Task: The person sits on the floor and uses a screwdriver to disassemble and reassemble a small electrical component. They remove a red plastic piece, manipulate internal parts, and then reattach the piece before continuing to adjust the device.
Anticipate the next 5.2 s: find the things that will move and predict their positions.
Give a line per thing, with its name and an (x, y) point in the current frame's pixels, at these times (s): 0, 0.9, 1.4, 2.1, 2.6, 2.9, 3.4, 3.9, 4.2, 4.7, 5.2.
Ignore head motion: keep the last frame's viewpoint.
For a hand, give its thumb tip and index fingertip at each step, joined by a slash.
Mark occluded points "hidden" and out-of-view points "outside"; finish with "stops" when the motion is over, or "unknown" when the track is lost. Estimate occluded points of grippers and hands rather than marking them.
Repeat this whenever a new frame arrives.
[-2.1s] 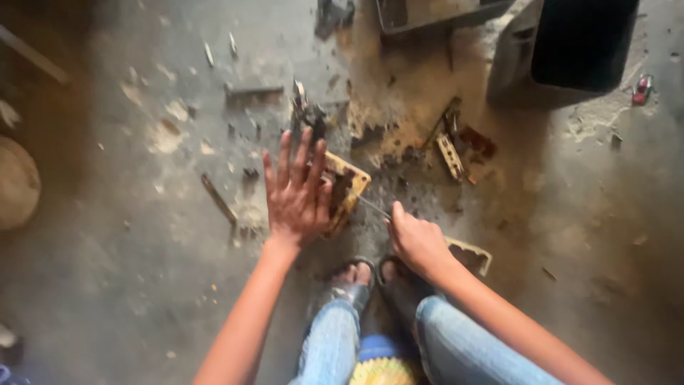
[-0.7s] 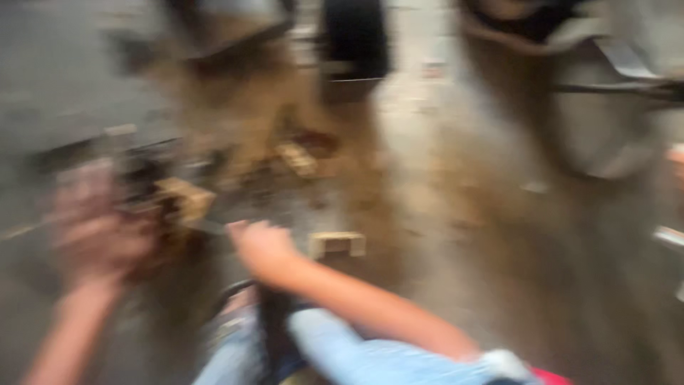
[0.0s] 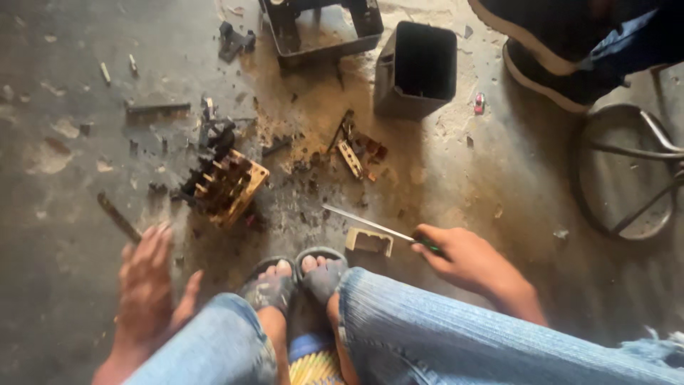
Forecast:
long screwdriver with green handle: (387, 231) (353, 200) (393, 231) (388, 253) (371, 271) (372, 275) (369, 277) (373, 287) (362, 270) (339, 267) (351, 285)
small brown switch component with red button: (254, 221) (264, 214) (270, 210) (243, 234) (236, 230) (239, 233) (241, 235) (247, 246) (247, 225) (221, 230) (224, 252)
left hand: (198, 277)/(164, 231) (262, 199)/(244, 195) (251, 205)/(277, 197) (224, 209)/(256, 211) (221, 212)/(262, 210) (221, 212)/(266, 209) (224, 212)/(270, 206) (226, 230)/(267, 225) (231, 190)/(271, 205) (210, 195)/(248, 224) (199, 217)/(254, 243)
right hand: (419, 247)/(422, 242) (378, 224)/(375, 207) (457, 255)/(444, 255) (443, 261)/(430, 266) (434, 278)/(424, 280) (439, 284)/(426, 288) (443, 287)/(428, 295) (443, 294)/(431, 308) (430, 294)/(417, 297) (410, 292)/(393, 278) (408, 304)/(396, 295)

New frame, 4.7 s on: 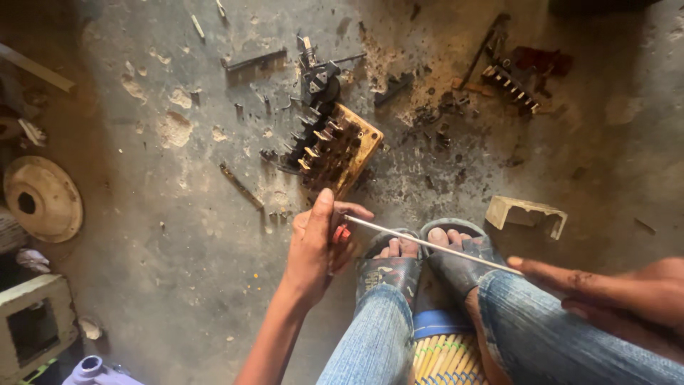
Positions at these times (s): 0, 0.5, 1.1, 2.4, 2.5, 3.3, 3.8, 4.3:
long screwdriver with green handle: (470, 258) (485, 279) (506, 254) (488, 232) (490, 228) (484, 215) (489, 202) (478, 202)
small brown switch component with red button: (339, 227) (345, 244) (354, 233) (333, 217) (336, 219) (323, 192) (321, 183) (328, 189)
left hand: (325, 195)/(366, 221) (317, 216)/(373, 236) (326, 205)/(378, 221) (314, 192)/(362, 211) (319, 196)/(364, 215) (292, 167)/(351, 186) (296, 154)/(356, 171) (305, 166)/(355, 186)
right hand: (573, 308)/(546, 280) (569, 321)/(547, 298) (594, 282)/(582, 253) (588, 252)/(582, 240) (587, 255)/(583, 241) (583, 228)/(570, 230) (582, 210)/(566, 209) (585, 242)/(567, 195)

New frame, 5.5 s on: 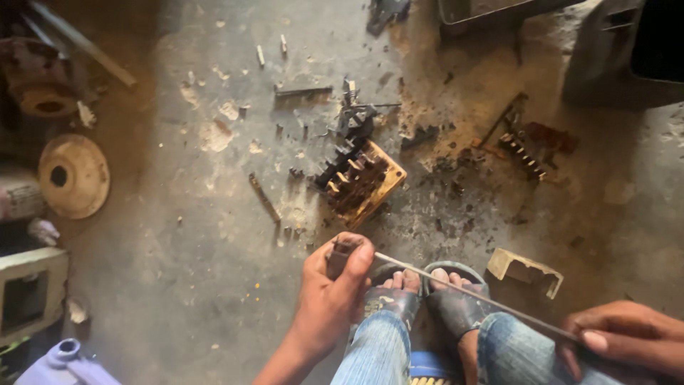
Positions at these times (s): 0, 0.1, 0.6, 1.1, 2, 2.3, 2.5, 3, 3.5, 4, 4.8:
long screwdriver with green handle: (494, 303) (497, 301) (491, 292) (503, 300) (507, 320) (478, 283) (511, 276) (489, 284) (483, 283) (486, 278) (488, 297)
small brown switch component with red button: (341, 260) (343, 257) (324, 251) (323, 258) (341, 258) (336, 232) (332, 233) (335, 253) (322, 248) (316, 245) (326, 243)
left hand: (365, 253)/(370, 264) (373, 250)/(374, 261) (345, 237)/(351, 250) (355, 252)/(366, 256) (337, 234)/(364, 265) (340, 218)/(368, 226) (364, 222)/(376, 228) (363, 245)/(371, 265) (351, 240)/(351, 269) (343, 233)/(346, 251) (307, 212)/(336, 262)
right hand: (592, 337)/(581, 355) (588, 341)/(571, 326) (604, 338)/(564, 297) (617, 333)/(574, 316) (612, 366)/(579, 344) (584, 332)/(566, 295) (594, 299)/(573, 291) (568, 329)/(546, 283) (568, 308)/(542, 300) (565, 321)/(530, 286) (586, 317)/(588, 350)

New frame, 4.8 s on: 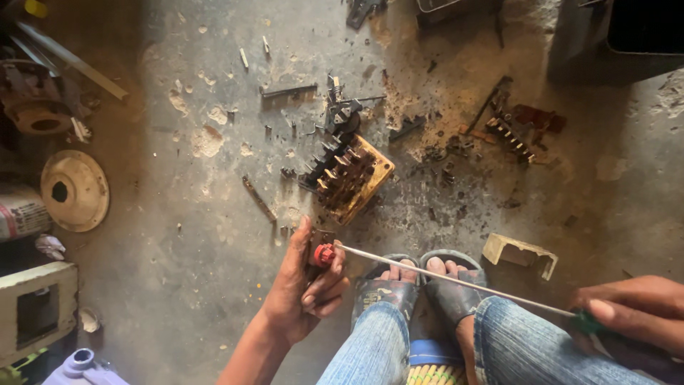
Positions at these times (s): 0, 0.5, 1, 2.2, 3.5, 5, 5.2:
long screwdriver with green handle: (492, 291) (486, 288) (477, 293) (484, 280) (511, 280) (489, 273) (494, 276)
small brown switch component with red button: (322, 250) (326, 255) (316, 265) (327, 259) (350, 272) (346, 256) (346, 253)
left hand: (301, 220)/(333, 269) (309, 226)/(336, 274) (333, 247)/(342, 292) (319, 228)/(329, 284) (339, 239)/(351, 295) (340, 223)/(341, 276) (340, 222)/(346, 276)
right hand: (590, 306)/(595, 339) (583, 303)/(585, 330) (558, 321)/(544, 294) (583, 314)/(578, 305) (585, 292)/(613, 247) (571, 288)/(562, 262) (604, 293)/(595, 306)

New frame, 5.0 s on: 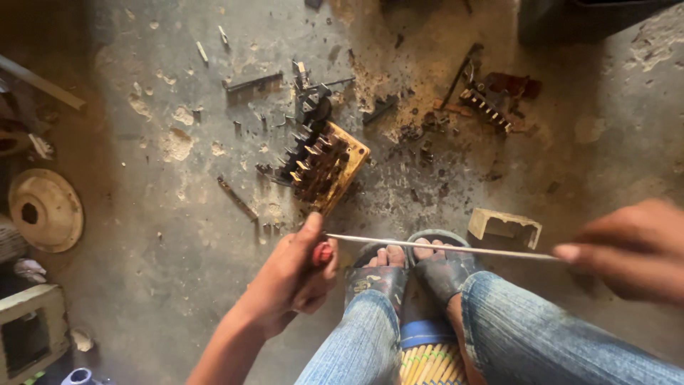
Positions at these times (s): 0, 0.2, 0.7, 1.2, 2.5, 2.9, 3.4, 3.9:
long screwdriver with green handle: (476, 250) (482, 252) (487, 263) (508, 263) (501, 256) (503, 247) (506, 247) (508, 249)
small brown switch component with red button: (322, 250) (321, 247) (317, 255) (333, 278) (323, 253) (315, 247) (318, 249) (323, 252)
left hand: (313, 216)/(319, 271) (312, 214)/(323, 271) (309, 224)/(318, 282) (326, 242)/(337, 304) (307, 216)/(326, 278) (298, 209)/(320, 271) (301, 210)/(322, 274) (307, 215)/(325, 278)
right hand: (559, 257)/(548, 231) (593, 258)/(585, 272) (584, 292)/(573, 268) (616, 272)/(578, 241) (613, 295)/(595, 265) (617, 290)/(605, 263) (619, 291)/(612, 267) (623, 273)/(618, 251)

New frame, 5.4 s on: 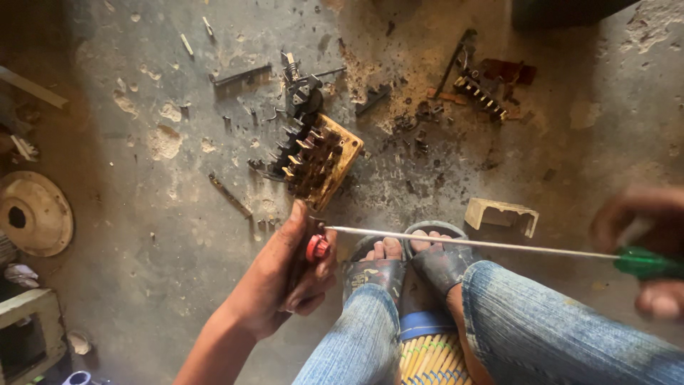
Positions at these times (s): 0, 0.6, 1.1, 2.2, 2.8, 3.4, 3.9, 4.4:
long screwdriver with green handle: (504, 247) (467, 149) (477, 147) stops
small brown switch component with red button: (315, 243) (377, 255) (416, 260) (431, 266) (437, 250) (445, 153) (448, 137) (454, 100)
left hand: (295, 206)/(318, 268) (389, 271)/(401, 234) (430, 291)/(433, 257) (439, 294)/(442, 244) (444, 278)/(442, 234) (447, 163)/(461, 166) (443, 140)/(456, 147) (451, 106)/(452, 111)
right hand: (612, 265)/(618, 250) (477, 207)/(473, 184) (453, 262)/(435, 247) (472, 280)/(458, 252) (473, 262)/(461, 235) (469, 149)/(466, 139) (474, 128)/(468, 130) (485, 90)/(478, 93)

